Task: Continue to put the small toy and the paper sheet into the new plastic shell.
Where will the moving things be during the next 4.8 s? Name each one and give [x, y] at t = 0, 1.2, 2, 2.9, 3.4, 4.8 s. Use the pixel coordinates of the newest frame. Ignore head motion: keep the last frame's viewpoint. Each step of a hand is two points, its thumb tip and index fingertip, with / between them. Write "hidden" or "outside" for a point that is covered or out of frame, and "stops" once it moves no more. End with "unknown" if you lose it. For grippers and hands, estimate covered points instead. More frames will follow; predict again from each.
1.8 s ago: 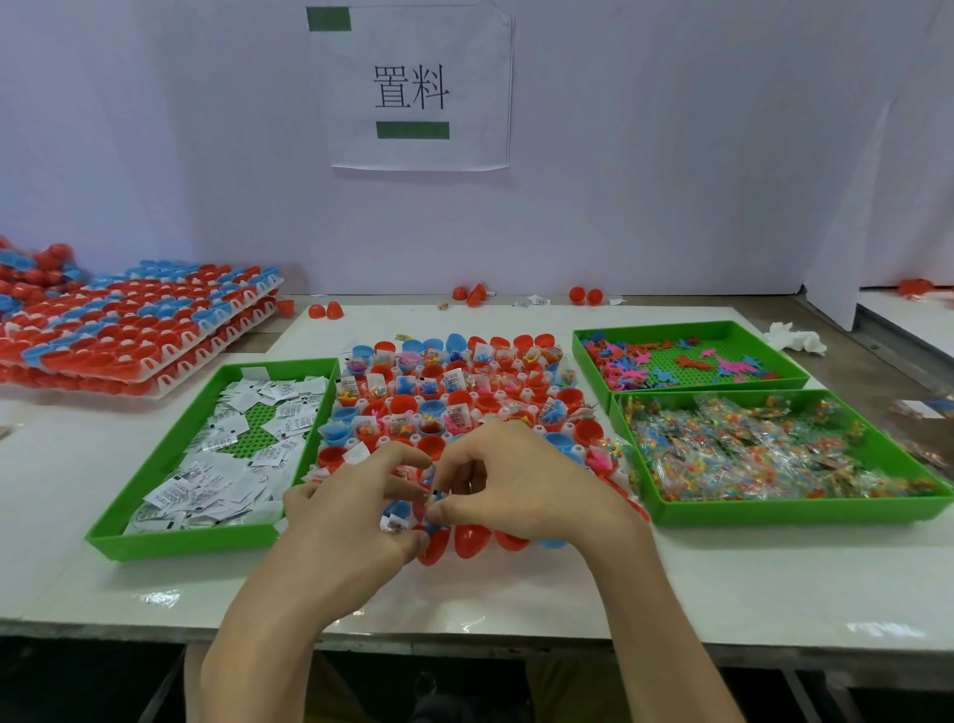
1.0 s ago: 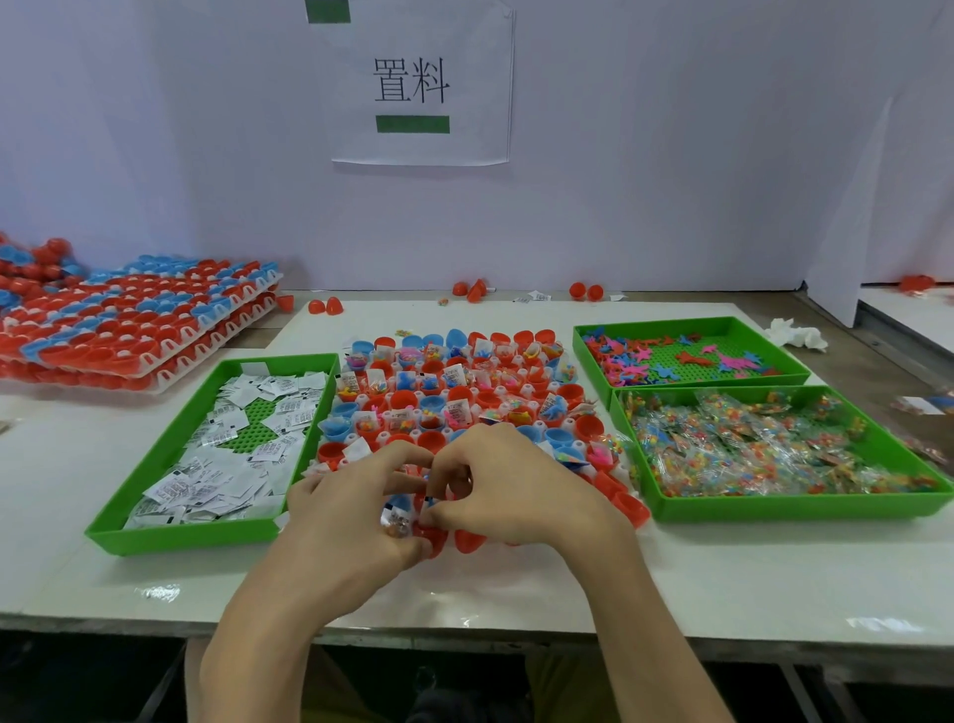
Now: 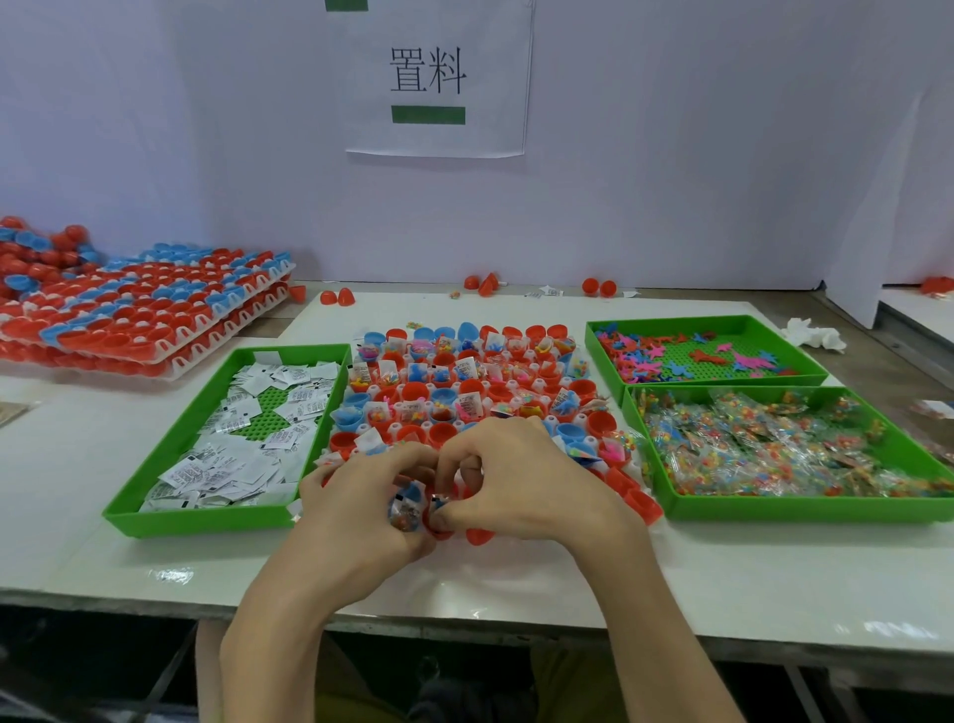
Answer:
small white paper slip: hidden hidden hidden [467, 336] [525, 380] [507, 397]
clear packet of colorful toy parts: hidden hidden [689, 380] [562, 354] [531, 387] [527, 405]
left hand: [447, 533]/[461, 473] [297, 444]/[290, 433] [273, 443]/[279, 426] [465, 333]/[465, 314] [541, 408]/[562, 361] [511, 428]/[507, 393]
right hand: [425, 506]/[433, 495] [644, 425]/[642, 416] [688, 366]/[687, 363] [571, 350]/[567, 332] [523, 378]/[542, 363] [643, 354]/[644, 360]

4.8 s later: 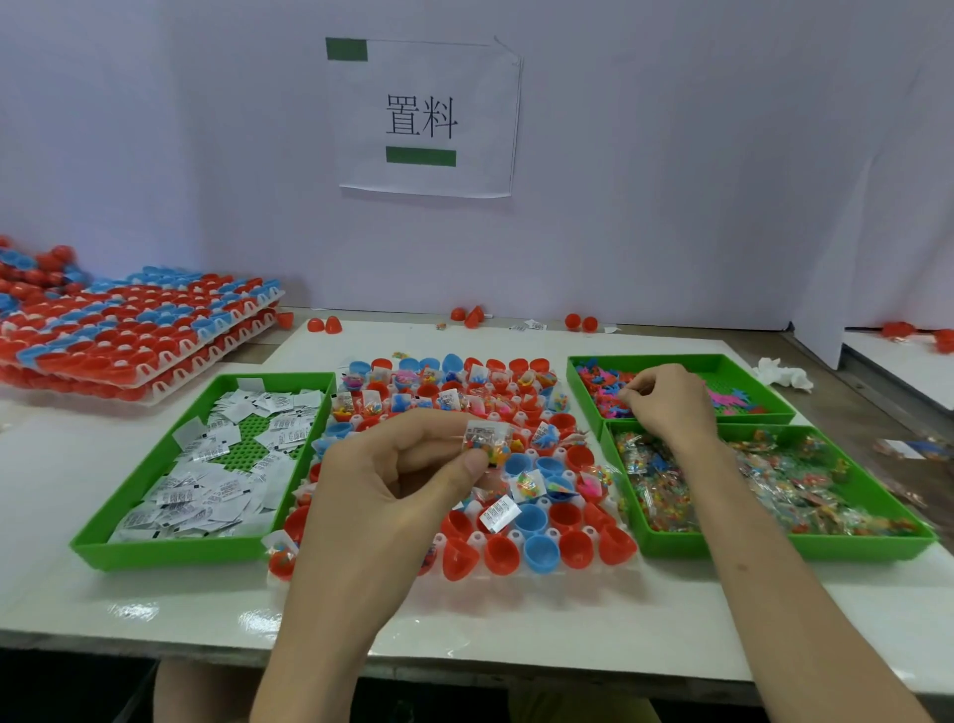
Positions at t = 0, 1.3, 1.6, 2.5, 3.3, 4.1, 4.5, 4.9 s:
small white paper slip: [484, 434] [519, 428] [508, 426] [502, 425] [485, 499] [457, 507] [455, 514] [443, 511]
clear packet of colorful toy parts: [504, 443] [529, 443] [523, 443] [518, 453] [487, 513] [467, 522] [461, 530] [462, 538]
left hand: [488, 464]/[485, 430] [536, 465]/[514, 438] [545, 460]/[508, 427] [515, 451]/[518, 430] [485, 529]/[486, 436] [471, 540]/[464, 474] [471, 545]/[474, 498] [471, 550]/[476, 494]
right hand: [622, 389]/[623, 395] [523, 395]/[532, 377] [507, 406]/[506, 391] [498, 421]/[499, 404] [478, 497]/[473, 501] [456, 502]/[450, 505] [449, 510]/[444, 511] [442, 521]/[436, 520]

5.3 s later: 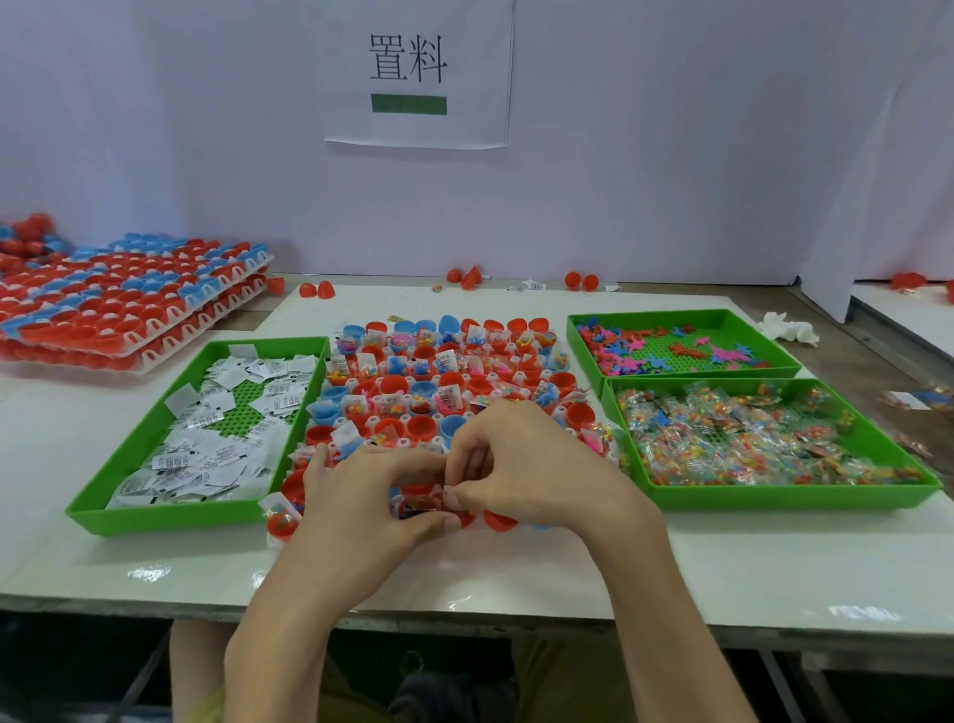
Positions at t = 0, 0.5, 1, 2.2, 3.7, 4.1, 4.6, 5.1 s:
small white paper slip: [448, 477] [459, 487] [444, 496] [448, 491] hidden hidden hidden [460, 498]
left hand: [467, 506]/[469, 472] [466, 506]/[465, 477] [462, 503]/[461, 473] [461, 486]/[458, 474] [473, 496]/[452, 497] [472, 496]/[451, 487] [477, 503]/[456, 497] [475, 481]/[450, 477]
right hand: [451, 485]/[440, 489] [453, 483]/[453, 482] [444, 484]/[446, 490] [447, 484]/[457, 486] [459, 495]/[464, 494] [456, 492]/[464, 495] [467, 507]/[478, 506] [514, 411]/[517, 422]

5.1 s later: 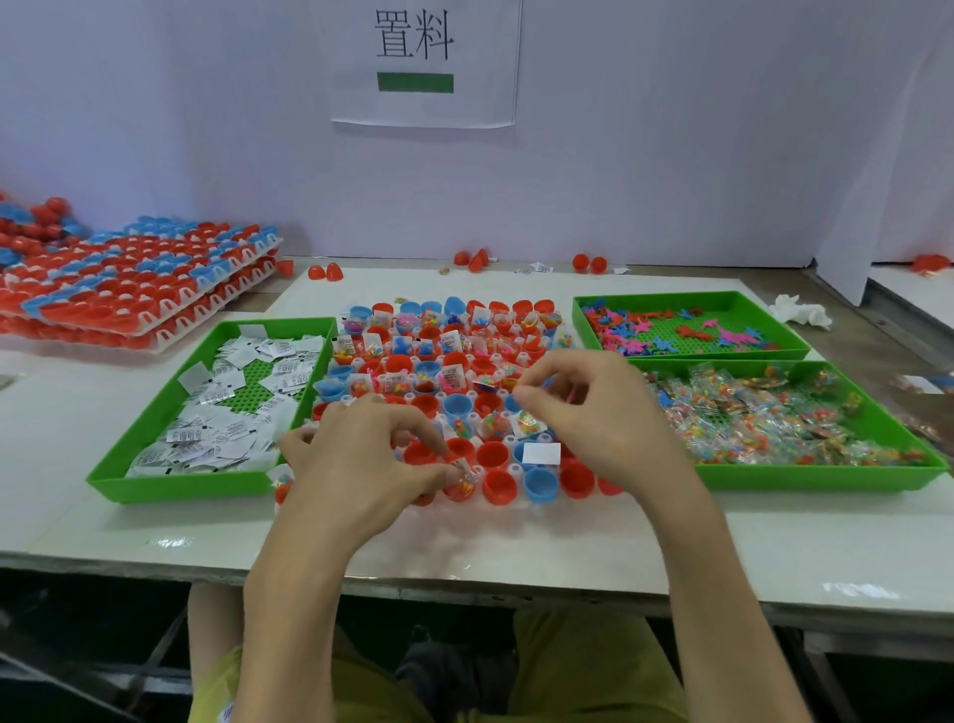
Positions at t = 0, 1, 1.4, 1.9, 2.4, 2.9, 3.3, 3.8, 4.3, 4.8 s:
white barcode paper slip: [541, 453] [535, 450] [539, 434] [604, 360] [676, 363] [647, 417] [642, 411] [650, 395] [638, 402] [641, 375]
left hand: [474, 456]/[449, 451] [294, 386]/[305, 384] [250, 392]/[254, 375] [249, 418]/[255, 408] [196, 380]/[219, 368] [228, 409]/[247, 394] [207, 390]/[227, 373] [204, 380]/[223, 372] [215, 382]/[231, 373] [212, 386]/[228, 378]
right hand: [514, 388]/[516, 398] [528, 448]/[549, 442] [536, 429]/[559, 435] [605, 359]/[620, 363] [672, 360]/[688, 368] [638, 416]/[649, 417] [647, 408]/[654, 409] [655, 391]/[661, 394] [636, 393]/[645, 389] [648, 365]/[658, 385]

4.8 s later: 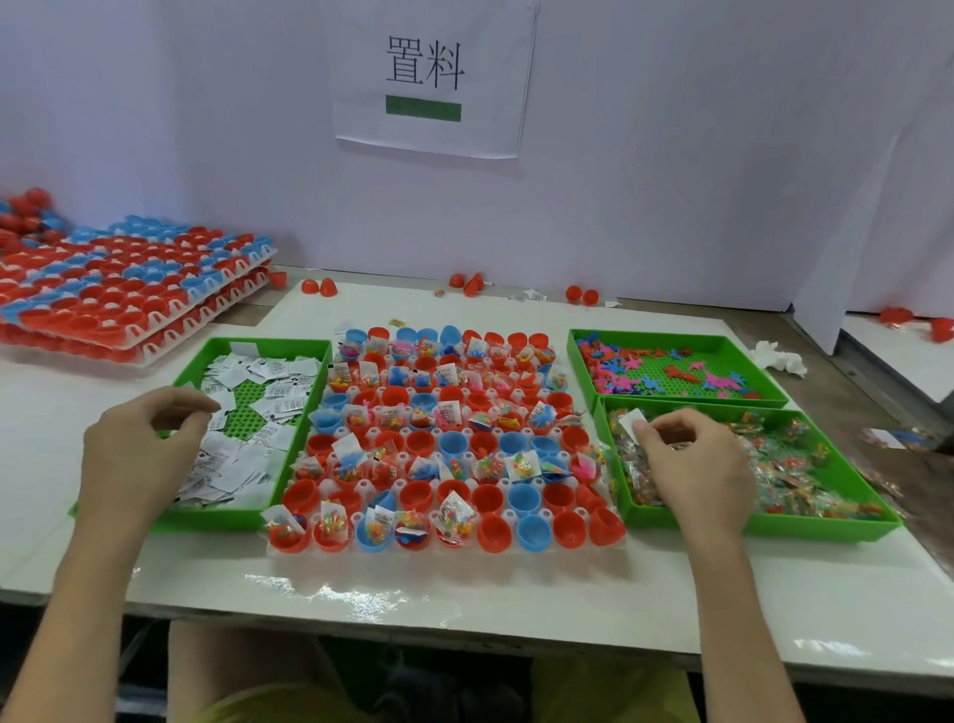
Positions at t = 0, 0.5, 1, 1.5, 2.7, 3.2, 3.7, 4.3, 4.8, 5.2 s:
white barcode paper slip: [634, 425] [636, 430] [655, 410] [543, 398] [477, 359] [571, 313] [599, 345] [472, 364] [546, 374] [609, 411]
small blue plastic toy: hidden hidden hidden hidden hidden [587, 293] [605, 329] [452, 352] [521, 371] [576, 409]
left hand: [204, 413]/[222, 407] [204, 420]/[224, 414] [207, 332]/[222, 315] [557, 398]/[568, 392] [475, 340]/[478, 343] [576, 308]/[559, 288] [599, 340]/[597, 338] [465, 360]/[468, 349] [534, 385]/[539, 373] [594, 436]/[596, 415]
right hand: [639, 413]/[648, 433] [636, 421]/[651, 433] [645, 401]/[663, 393] [552, 398]/[561, 386] [613, 346]/[613, 346] [605, 285]/[597, 291] [601, 342]/[611, 329] [480, 362]/[476, 345] [534, 384]/[542, 363] [594, 416]/[601, 396]

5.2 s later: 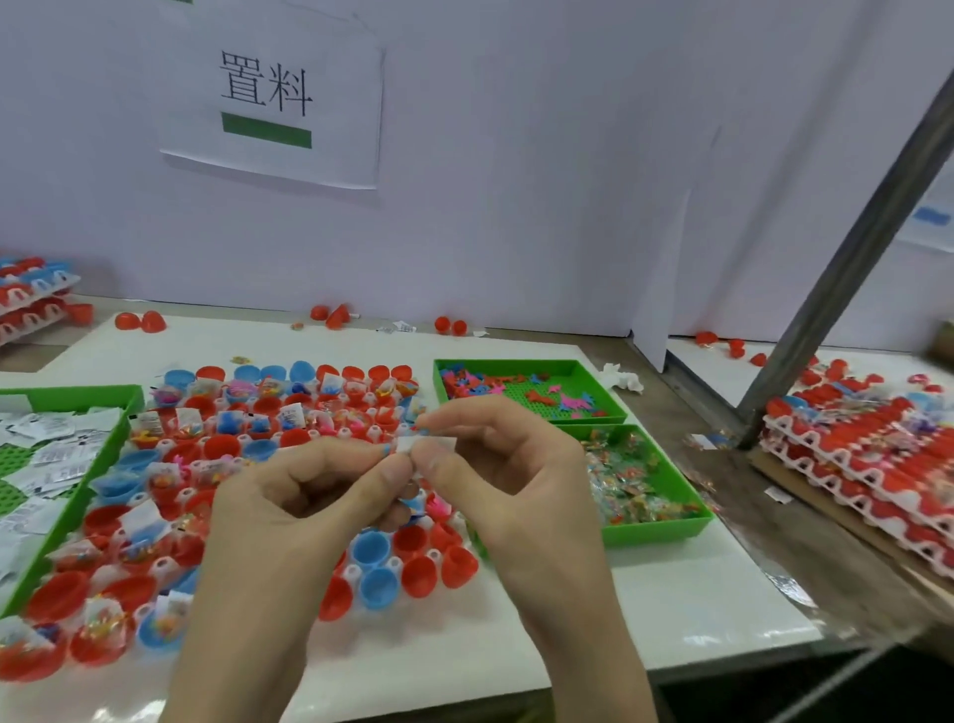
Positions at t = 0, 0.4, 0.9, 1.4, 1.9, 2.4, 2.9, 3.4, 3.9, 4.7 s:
white barcode paper slip: [426, 446] [407, 501] [363, 512] [353, 499] [352, 506] [348, 490] [342, 511] [337, 577] [332, 582] hidden
small blue plastic toy: [391, 447] [395, 481] [347, 485] [352, 480] [349, 478] [339, 489] [328, 499] [347, 559] [340, 565] [332, 572]
left hand: [404, 476]/[414, 451] [319, 468]/[336, 435] [341, 522]/[345, 489] [333, 504]/[345, 462] [316, 494]/[349, 481] [339, 513]/[339, 489] [331, 534]/[327, 516] [347, 575]/[352, 480] [350, 573]/[350, 491] [340, 579]/[351, 507]
right hand: [413, 452]/[418, 430] [392, 496]/[394, 469] [351, 510]/[362, 465] [337, 512]/[367, 458] [339, 515]/[372, 452] [337, 500]/[367, 447] [327, 520]/[339, 489] [320, 580]/[323, 512] [317, 585]/[316, 532] [306, 594]/[310, 578]

